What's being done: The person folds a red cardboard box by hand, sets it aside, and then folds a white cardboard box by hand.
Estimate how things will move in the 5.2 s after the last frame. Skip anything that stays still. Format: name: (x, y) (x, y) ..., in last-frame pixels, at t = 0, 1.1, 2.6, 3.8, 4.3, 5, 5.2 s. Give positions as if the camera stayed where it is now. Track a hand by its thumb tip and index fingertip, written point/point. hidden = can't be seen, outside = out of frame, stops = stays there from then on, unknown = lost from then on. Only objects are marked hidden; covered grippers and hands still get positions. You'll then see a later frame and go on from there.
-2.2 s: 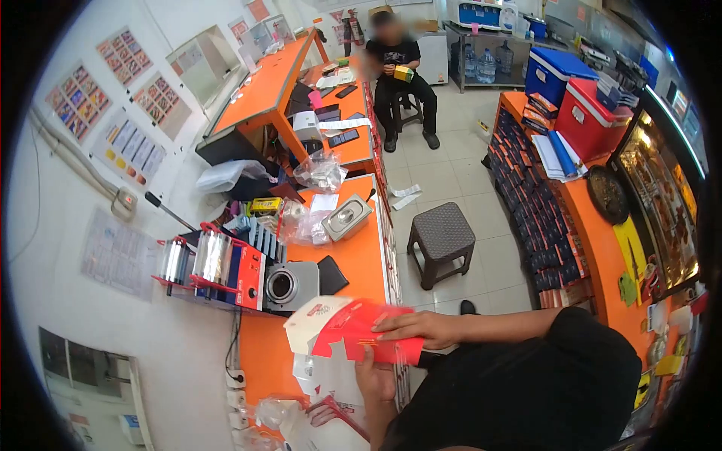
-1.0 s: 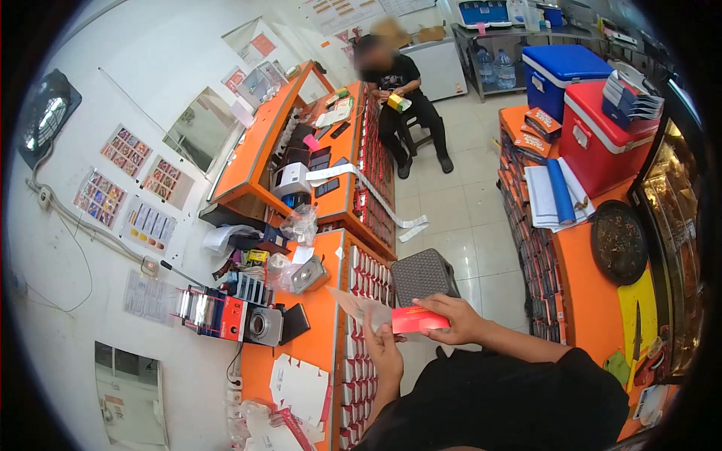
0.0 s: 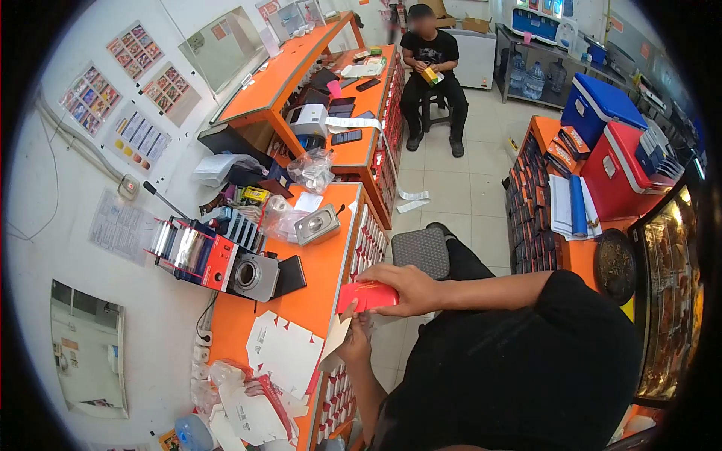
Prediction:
red and white cardboard box: (359, 304) (421, 193) (245, 410) stops
red and white cardboard box: (284, 352) (284, 352) (284, 352) (281, 350) (281, 344) (305, 349) (374, 301)
dark gray plastic stool: (420, 253) (420, 253) (420, 253) (426, 317) (432, 316) stops
left hand: (353, 312)/(354, 302) (468, 180)/(437, 159) (278, 360)/(264, 363) (296, 332)/(292, 341) (290, 343)/(288, 342) (324, 343)/(308, 346) (386, 314)/(369, 310)
right hand: (378, 309)/(363, 275) (446, 157)/(436, 146) (428, 269)/(427, 258) (440, 311)/(425, 293) (441, 316)/(436, 316) (422, 310)/(411, 289) (416, 314)/(401, 294)

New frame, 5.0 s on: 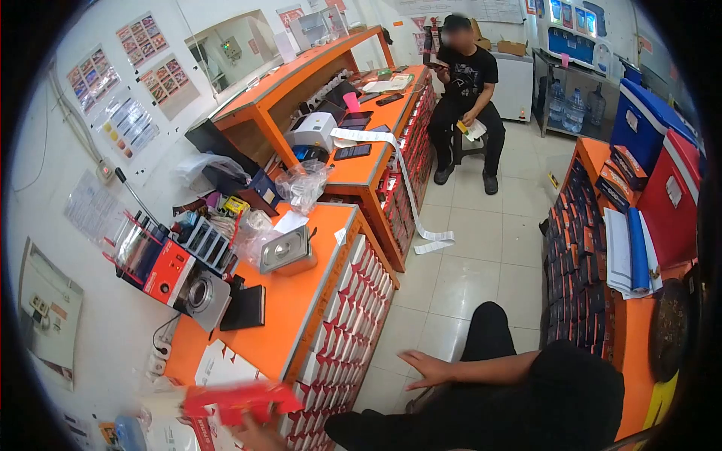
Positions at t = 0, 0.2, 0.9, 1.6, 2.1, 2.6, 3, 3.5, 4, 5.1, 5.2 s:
red and white cardboard box: (231, 403) (328, 374) (401, 402) (424, 392) (417, 394) (410, 386) (388, 374) (313, 364) (178, 439) hidden hidden
red and white cardboard box: (226, 370) (226, 370) (226, 370) (226, 370) (226, 370) (226, 370) (226, 370) (226, 370) (226, 370) (243, 378) (244, 380)
left hand: (243, 406)/(227, 401) (333, 398)/(312, 384) (394, 401)/(398, 394) (404, 399)/(396, 382) (393, 396)/(397, 384) (396, 387)/(402, 377) (393, 374)/(391, 361) (355, 377)/(346, 361) outside/(181, 447) (234, 394)/(237, 404) (236, 392)/(235, 403)
right hand: (410, 388)/(400, 357) (384, 405)/(359, 375) (436, 426)/(415, 416) (447, 402)/(441, 360) (442, 408)/(440, 369) (429, 401)/(427, 368) (409, 374)/(407, 348) (388, 339)/(369, 310) (439, 337)/(441, 338) (438, 351)/(442, 348) (437, 351)/(441, 347)

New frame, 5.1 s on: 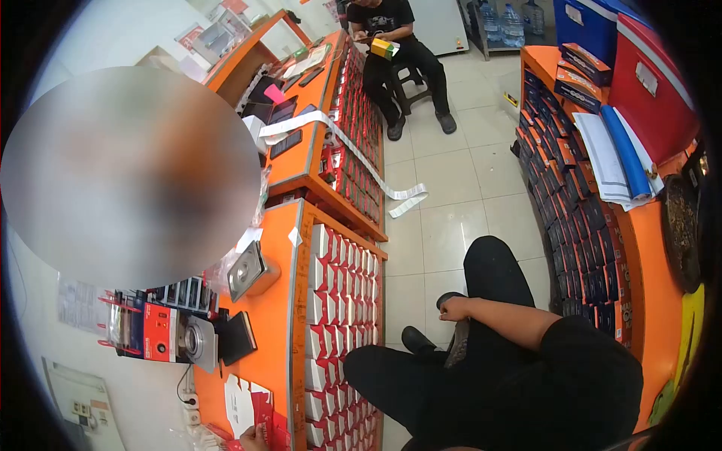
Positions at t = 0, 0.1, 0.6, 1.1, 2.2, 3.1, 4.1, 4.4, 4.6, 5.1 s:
red and white cardboard box: (250, 408) (251, 410) (249, 416) (239, 411) (367, 349) (378, 350) (351, 362) (363, 356) (362, 358) (377, 367)
left hand: (257, 422)/(263, 430) (257, 420)/(260, 430) (262, 415)/(262, 414) (285, 420)/(277, 416) (368, 353)/(378, 350) (384, 352)/(401, 348) (381, 352)/(396, 358) (363, 357)/(378, 346) (368, 355)/(384, 344) (319, 368)/(312, 348)
right hand: (438, 317)/(443, 312) (437, 317)/(441, 311) (437, 318)/(440, 312) (392, 390)/(362, 351) (411, 370)/(380, 350) (408, 366)/(385, 347) (383, 358)/(365, 335) (395, 366)/(371, 347) (393, 354)/(376, 337) (412, 375)/(393, 368)

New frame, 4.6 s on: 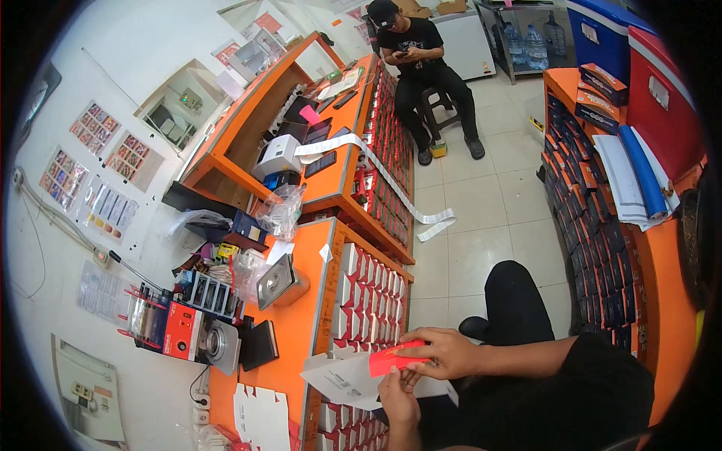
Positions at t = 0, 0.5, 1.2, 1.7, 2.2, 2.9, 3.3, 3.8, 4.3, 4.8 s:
red and white cardboard box: (384, 366) (398, 374) (405, 351) (402, 359) (397, 343) outside outside outside stops
red and white cardboard box: (262, 417) (262, 417) (262, 417) (262, 417) (262, 417) (262, 417) (262, 417) (261, 425) (263, 418) (431, 347)
left hand: (389, 367)/(405, 357) (340, 374)/(335, 356) (384, 363)/(386, 355) (393, 359)/(395, 351) (432, 362)/(392, 344) outside/(216, 450) outside (283, 427)/(260, 419) (271, 431)/(269, 427) (438, 364)/(427, 341)
right hand: (413, 366)/(398, 349) (429, 385)/(412, 377) (430, 344)/(426, 325) (422, 362)/(415, 345) (424, 351)/(414, 321) (454, 338)/(456, 336) (458, 335)/(462, 335) (459, 341)/(465, 337) (440, 349)/(437, 342) (441, 336)/(432, 312)

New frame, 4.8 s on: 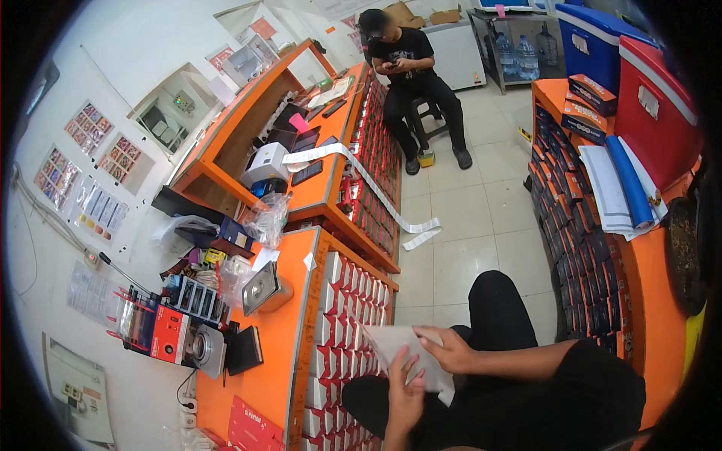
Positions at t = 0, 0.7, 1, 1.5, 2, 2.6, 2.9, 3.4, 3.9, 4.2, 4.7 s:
red and white cardboard box: (408, 355) (380, 365) (380, 367) (386, 360) (390, 359) (382, 345) (380, 345) (199, 401) outside outside outside
left hand: (415, 372)/(405, 349) (388, 367)/(377, 355) (395, 366)/(396, 357) (394, 361)/(407, 357) (342, 361)/(337, 350) (379, 351)/(380, 342) (414, 351)/(393, 337) (241, 442)/(225, 434) outside outside outside
right hand: (420, 345)/(411, 321) (415, 369)/(393, 339) (415, 373)/(393, 353) (414, 370)/(392, 353) (411, 367)/(391, 327) (398, 349)/(390, 324) (402, 329)/(396, 309) (416, 324)/(417, 324) (439, 335)/(443, 336) (444, 338)/(448, 337) (414, 358)/(411, 352)

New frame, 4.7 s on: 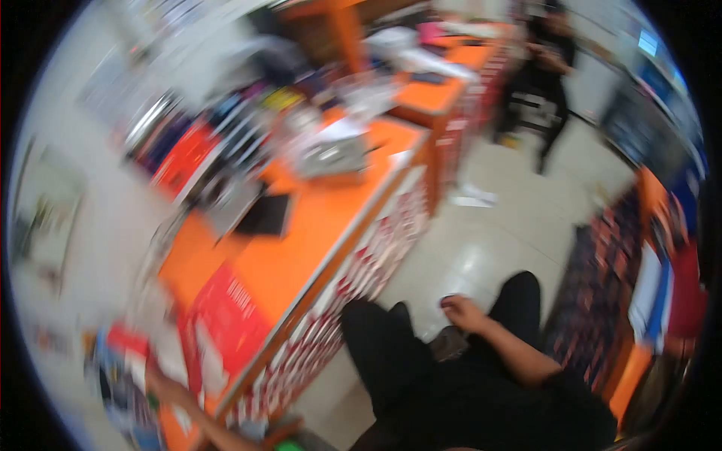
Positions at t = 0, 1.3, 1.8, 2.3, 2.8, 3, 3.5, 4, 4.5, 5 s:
red and white cardboard box: (133, 352) (538, 304) (553, 296) (516, 317) (326, 390) (175, 434) (153, 373) (164, 357) hidden hidden
left hand: (162, 361)/(153, 350) (429, 280)/(432, 272) (451, 287)/(455, 280) (461, 324)/(435, 296) (359, 341)/(342, 360) (213, 391)/(188, 448) (183, 348)/(167, 337) (289, 296)/(255, 295) (267, 337)/(228, 312) (245, 318)/(221, 316)
right hand: (442, 312)/(441, 304) (493, 311)/(488, 295) (508, 296)/(512, 278) (483, 323)/(487, 298) (440, 386)/(416, 334) (425, 311)/(415, 302) (452, 314)/(456, 314) (452, 317)/(459, 321) (454, 317)/(456, 317) (450, 318)/(451, 319)

